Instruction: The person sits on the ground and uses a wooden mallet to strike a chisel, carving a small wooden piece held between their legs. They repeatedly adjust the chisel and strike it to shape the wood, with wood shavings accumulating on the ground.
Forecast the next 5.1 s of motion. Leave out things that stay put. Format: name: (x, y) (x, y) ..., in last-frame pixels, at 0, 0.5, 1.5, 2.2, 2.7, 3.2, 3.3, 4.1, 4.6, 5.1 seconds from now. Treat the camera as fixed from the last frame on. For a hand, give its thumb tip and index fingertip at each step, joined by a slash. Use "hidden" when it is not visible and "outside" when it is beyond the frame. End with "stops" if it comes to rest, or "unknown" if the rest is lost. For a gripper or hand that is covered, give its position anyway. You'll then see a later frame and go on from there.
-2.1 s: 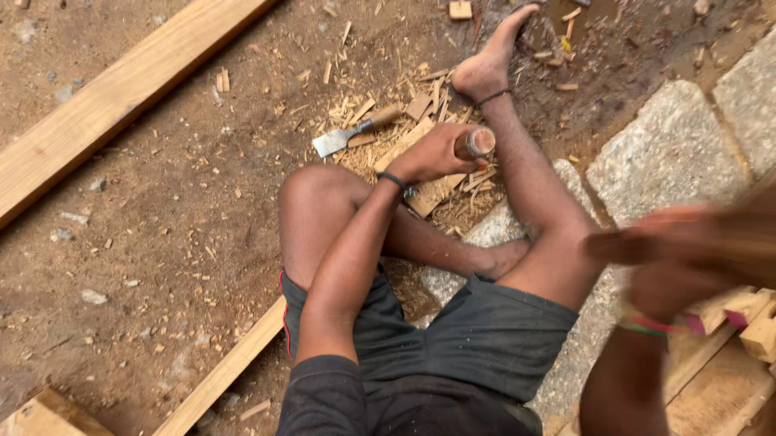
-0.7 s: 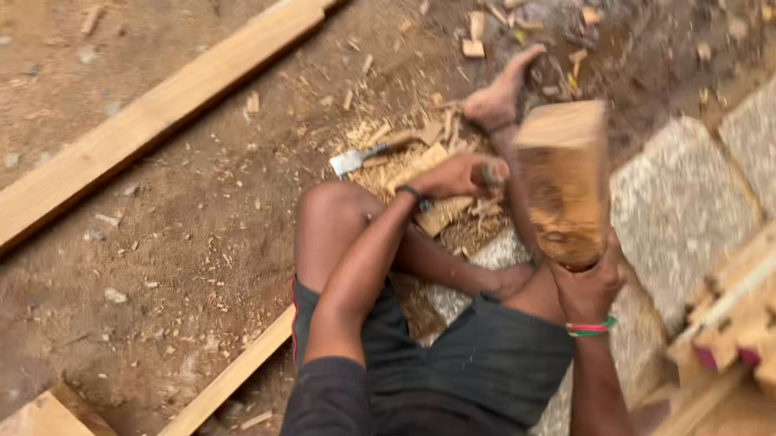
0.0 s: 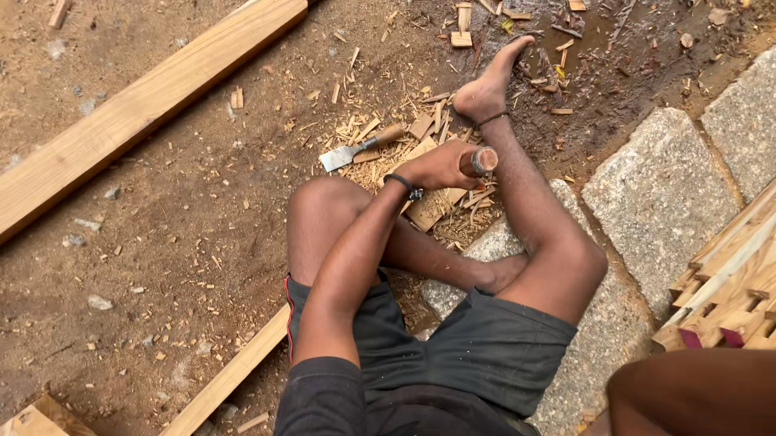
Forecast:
wooden mallet: (667, 214) (655, 192) (541, 198) (596, 247) (614, 259) (613, 248) (615, 245) (614, 242) stops
narrow chisel with dark handle and green band: (475, 163) (470, 166) (455, 167) (461, 158) (441, 130) (438, 128) (439, 127) (405, 113) (409, 116) (421, 115)
left hand: (480, 189)/(484, 171) (480, 193)/(484, 175) (470, 189)/(473, 170) (466, 179)/(460, 173) (470, 139)/(461, 132) (464, 137)/(452, 131) (465, 138)/(452, 130) (429, 104)/(422, 108) (433, 104)/(424, 111) (452, 115)/(440, 115)
right hand: (578, 249)/(634, 229) (553, 246)/(596, 235) (528, 258)/(569, 234) (546, 285)/(549, 294) (566, 279)/(564, 281) (566, 270)/(565, 270) (567, 270)/(565, 269) (568, 265)/(567, 266) stops

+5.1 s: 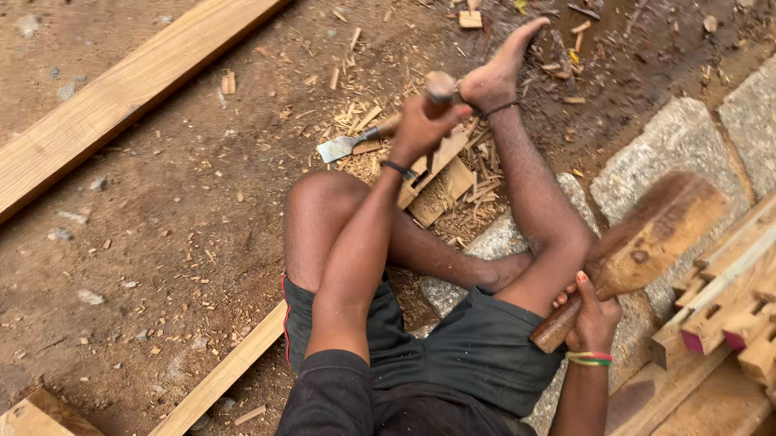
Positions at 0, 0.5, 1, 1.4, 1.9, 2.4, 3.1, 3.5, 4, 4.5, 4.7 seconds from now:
wooden mallet: (633, 252) (630, 153) (551, 147) (588, 144) (519, 180) (545, 277) (575, 283) (580, 281) (575, 274) (561, 272) (559, 270)
narrow chisel with dark handle and green band: (434, 111) (464, 146) (473, 152) (476, 155) (473, 163) (469, 172) (424, 139) (499, 159) (502, 174) (499, 170) (505, 158)
left hand: (468, 113)/(455, 112) (484, 158)/(478, 142) (492, 176)/(492, 145) (485, 180)/(488, 145) (484, 198)/(486, 164) (484, 183)/(478, 163) (463, 143)/(450, 139) (511, 183)/(508, 161) (507, 197)/(507, 172) (505, 194)/(504, 166) (510, 181)/(515, 159)
right hand: (580, 274)/(583, 276) (599, 226)/(637, 210) (575, 218)/(617, 190) (575, 222)/(629, 202) (535, 242)/(579, 212) (529, 328)/(564, 317) (539, 326)/(547, 326) (544, 322)/(554, 320) (541, 316)/(555, 313) (534, 315)/(560, 311) (533, 315)/(560, 314)

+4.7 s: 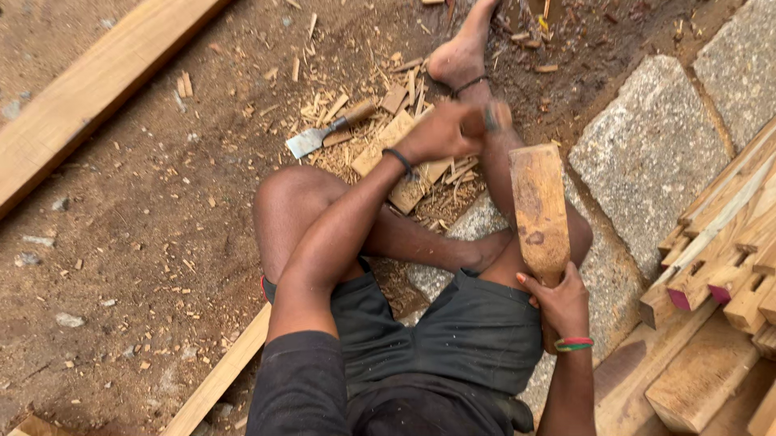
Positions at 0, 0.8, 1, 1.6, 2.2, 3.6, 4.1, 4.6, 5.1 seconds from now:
wooden mallet: (542, 230) (529, 228) (526, 228) (526, 228) (524, 227) (518, 230) (516, 231) (512, 235) (600, 224)
narrow chisel with dark handle and green band: (478, 121) (474, 127) (474, 123) (474, 126) (474, 126) (477, 131) (462, 98) (449, 77) (455, 91)
left hand: (484, 144)/(488, 121) (482, 150)/(478, 132) (484, 147)/(481, 128) (484, 147)/(471, 134) (484, 148)/(470, 136) (488, 155)/(470, 145) (484, 115)/(480, 80) (475, 94)/(470, 63) (482, 112)/(480, 63)
right hand: (519, 277)/(546, 273) (514, 280)/(543, 270) (513, 279)/(543, 272) (512, 282)/(544, 272) (511, 282)/(545, 271) (510, 284)/(545, 277) (508, 285)/(549, 275) (507, 289)/(547, 279) (551, 279)/(593, 266)

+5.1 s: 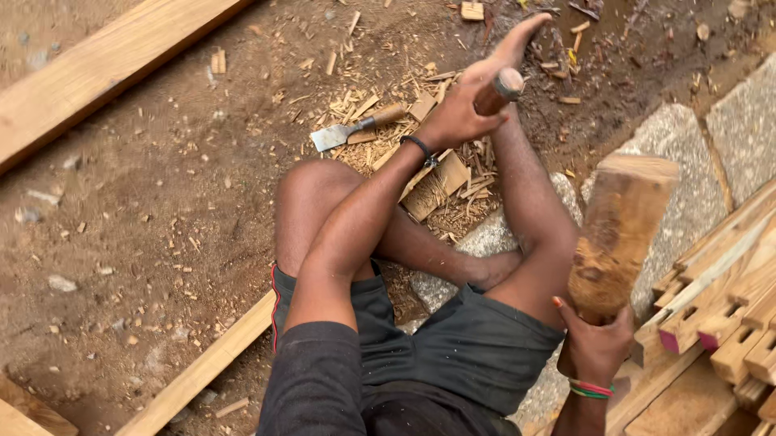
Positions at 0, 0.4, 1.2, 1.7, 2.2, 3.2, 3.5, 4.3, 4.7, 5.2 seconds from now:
wooden mallet: (614, 248) (594, 253) (571, 259) (618, 254) (678, 271) (642, 238) (584, 242) (529, 191) (627, 213) (691, 214)
narrow chisel with dark handle and green band: (489, 99) (502, 150) (486, 212) (485, 196) (487, 155) (486, 151) (482, 139) (480, 158) (479, 167) (477, 150)
left hand: (513, 124)/(517, 75) (505, 172)/(503, 156) (504, 242)/(511, 222) (500, 227)/(510, 202) (496, 177)/(496, 158) (491, 175)/(500, 151) (493, 167)/(500, 141) (490, 178)/(506, 150) (480, 181)/(489, 159) (482, 172)/(490, 141)
right hand: (558, 297)/(601, 289) (542, 299)/(578, 291) (534, 306)/(566, 304) (546, 288)/(588, 282) (588, 288)/(623, 294) (562, 287)/(607, 280) (543, 294)/(582, 286) (537, 252)/(574, 245) (538, 258)/(574, 249) (579, 249)/(629, 248)

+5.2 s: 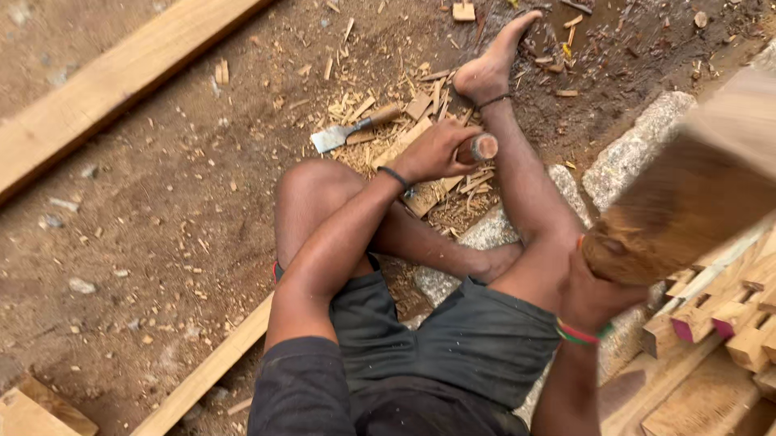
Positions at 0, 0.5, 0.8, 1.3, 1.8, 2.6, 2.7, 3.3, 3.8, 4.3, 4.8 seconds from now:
wooden mallet: (685, 200) (684, 181) (740, 253) (610, 180) (598, 219) (584, 267) (601, 272) (610, 284) (621, 281) (616, 277) (608, 276)
narrow chisel with dark handle and green band: (470, 150) (471, 146) (473, 148) (471, 146) (468, 146) (421, 143) (417, 136) (263, 158) (256, 159) stops
wide chisel with light wooden handle: (355, 127) (355, 127) (355, 127) (355, 127) (355, 127) (355, 127) (355, 127) (355, 127) (355, 127) (412, 116) (466, 160)
left hand: (478, 173)/(483, 142) (481, 166)/(483, 142) (481, 165)/(483, 141) (480, 170)/(481, 146) (479, 174)/(475, 152) (452, 151)/(441, 131) (447, 151)/(435, 134) (268, 169)/(256, 154) (368, 132)/(359, 108) (400, 142)/(401, 126) (465, 188)/(472, 165)
right hand: (575, 242)/(626, 238) (593, 246)/(631, 240) (766, 254)/outside (542, 249)/(591, 228) (614, 256)/(660, 246) (533, 323)/(552, 313) (541, 323)/(554, 317) (573, 330)/(566, 320) (582, 329)/(579, 318) (573, 328)/(566, 320) (570, 317)/(561, 316)

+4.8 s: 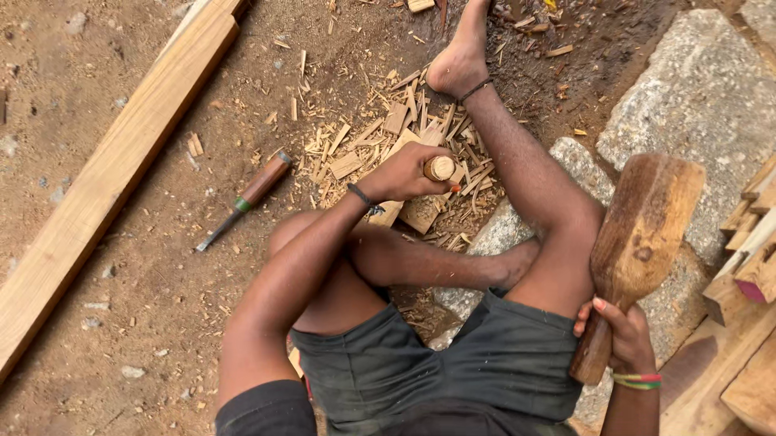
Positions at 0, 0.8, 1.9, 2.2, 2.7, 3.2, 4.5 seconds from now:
wooden mallet: (637, 248) (640, 257) (640, 249) (643, 246) (639, 245) (619, 243) (647, 233)
wide chisel with light wooden handle: (435, 170) (437, 197) (435, 168) (444, 185) (442, 181) (440, 166) (440, 178)
left hand: (449, 191)/(453, 162) (451, 222)/(462, 187) (457, 191)/(465, 172) (460, 208)/(475, 178) (457, 207)/(469, 187) (462, 188)/(469, 164) (459, 201)/(462, 183)
right hand: (599, 300)/(590, 298) (604, 308)/(595, 304) (609, 302)/(599, 306) (611, 304)/(602, 304) (609, 301)/(603, 299) (585, 307)/(584, 309) (546, 257)/(574, 252)

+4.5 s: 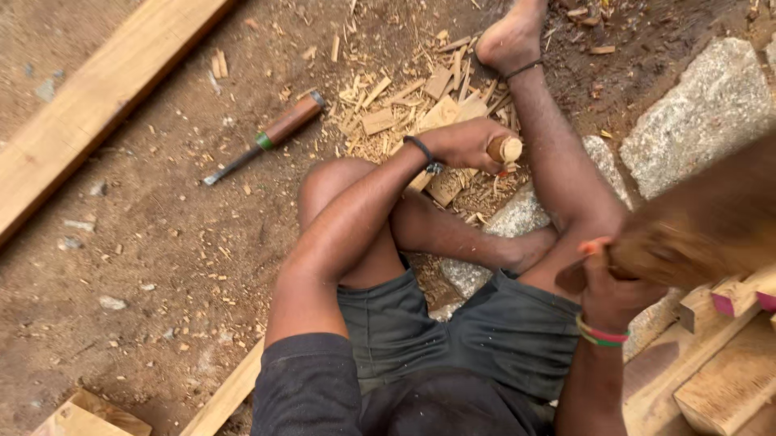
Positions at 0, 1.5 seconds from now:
wooden mallet: (703, 230) (738, 178)
wide chisel with light wooden handle: (500, 149) (495, 132)
left hand: (505, 177)/(509, 159) (501, 159)/(498, 146)
right hand: (592, 242)/(622, 240) (623, 216)/(692, 214)

